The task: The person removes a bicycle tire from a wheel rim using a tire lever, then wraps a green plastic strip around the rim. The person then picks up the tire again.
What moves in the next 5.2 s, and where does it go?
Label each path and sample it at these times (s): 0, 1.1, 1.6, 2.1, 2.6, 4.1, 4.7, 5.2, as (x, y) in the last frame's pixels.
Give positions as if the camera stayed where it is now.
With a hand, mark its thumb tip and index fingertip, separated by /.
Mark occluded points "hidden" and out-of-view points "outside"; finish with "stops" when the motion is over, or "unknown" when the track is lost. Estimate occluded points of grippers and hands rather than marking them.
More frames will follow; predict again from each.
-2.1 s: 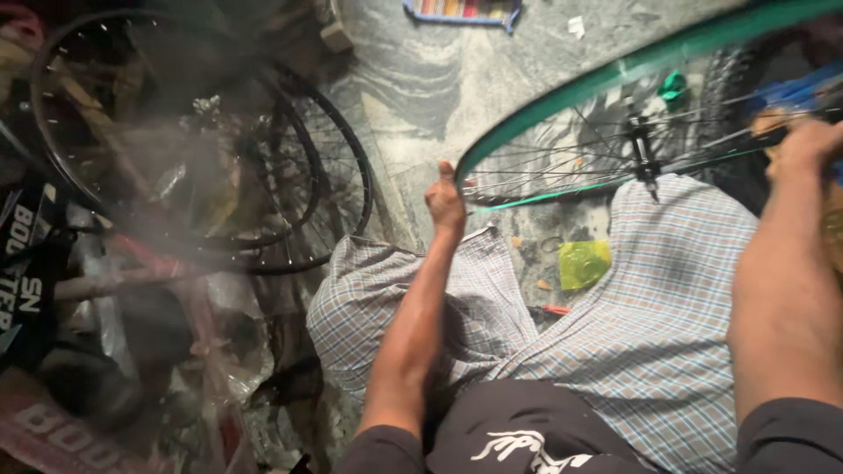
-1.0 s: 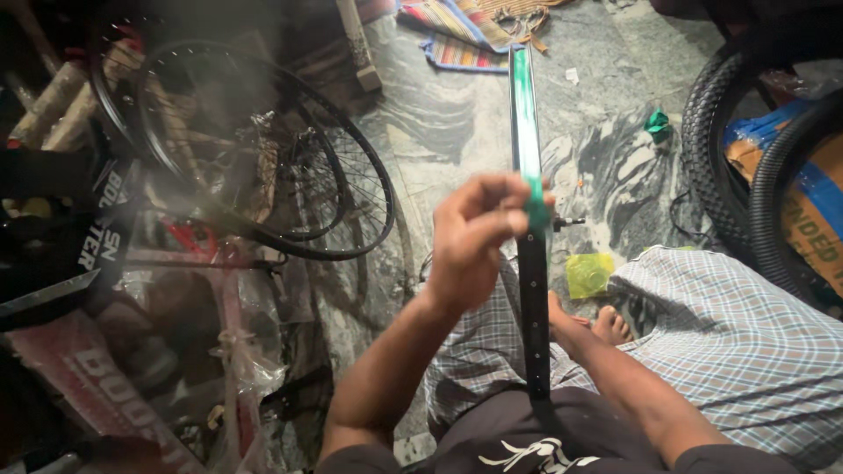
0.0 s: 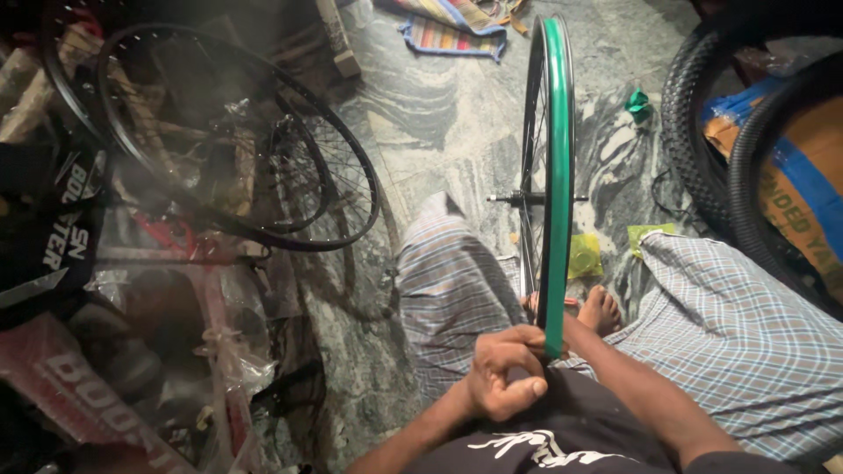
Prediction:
spoked bicycle wheel: (540, 199) (552, 151) (547, 87) (548, 74) (545, 81) (505, 109) (516, 103) (522, 97)
green plastic rim strip: (558, 191) (573, 150) (575, 107) (575, 105) (558, 101) (474, 193) (479, 185) (479, 176)
left hand: (540, 383)/(538, 377) (566, 311)/(558, 305) (592, 55)/(592, 64) (589, 66)/(582, 51) (587, 100)/(554, 38) (436, 153)/(404, 149) (451, 143)/(445, 144) (466, 137)/(458, 128)
right hand: (563, 290)/(556, 295) (542, 287)/(539, 303) (579, 204)/(583, 198) (587, 183)/(573, 188) (582, 180)/(571, 181) (538, 212)/(542, 208) (546, 216)/(549, 209) (551, 218)/(549, 212)

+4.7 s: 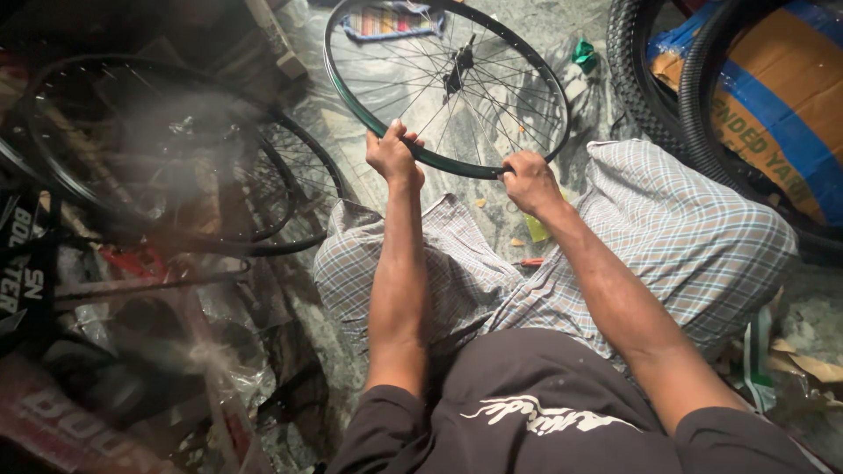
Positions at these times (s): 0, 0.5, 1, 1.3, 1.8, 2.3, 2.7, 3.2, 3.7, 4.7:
spoked bicycle wheel: (456, 76) (460, 67) (461, 88) (465, 90) (470, 85) (496, 78) stops
black ribbed bicycle tire: (694, 103) (694, 103) (694, 103) (694, 103) (694, 103) (694, 103) (704, 110) (709, 116) (703, 110) (814, 85)
left hand: (396, 123)/(390, 126) (406, 113)/(397, 106) (395, 134)/(395, 139) (407, 155)/(408, 165) (423, 160)/(399, 172) (507, 139)/(496, 127) (580, 164)/(578, 142) (584, 170)/(583, 154) (581, 160)/(580, 154) (569, 135)/(566, 129)
right hand: (503, 176)/(505, 169) (508, 177)/(506, 172) (503, 180)/(508, 170) (509, 179)/(515, 168) (518, 178)/(524, 169) (570, 144)/(577, 141) (658, 127)/(667, 126) (694, 143)/(730, 137) (676, 153)/(713, 143) (745, 84)/(782, 73)

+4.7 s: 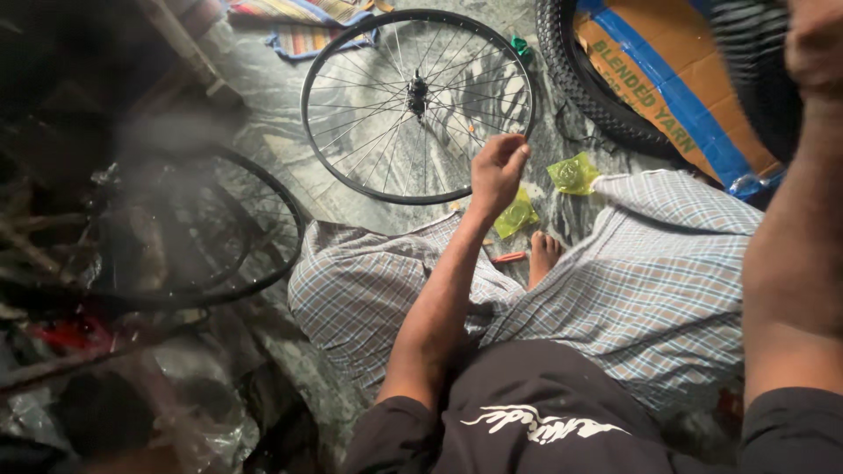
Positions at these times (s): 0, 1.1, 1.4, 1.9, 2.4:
black ribbed bicycle tire: (764, 72) (770, 81) (817, 122) (827, 127) (818, 125)
left hand: (524, 147)/(520, 140) (595, 214)/(588, 190) (624, 201)/(603, 167) (630, 209)/(610, 166) (620, 210)/(607, 172)
right hand: (694, 72)/(729, 55) (705, 74)/(789, 20) (792, 45)/(786, 47) (812, 54)/(800, 58) (798, 56)/(795, 60)

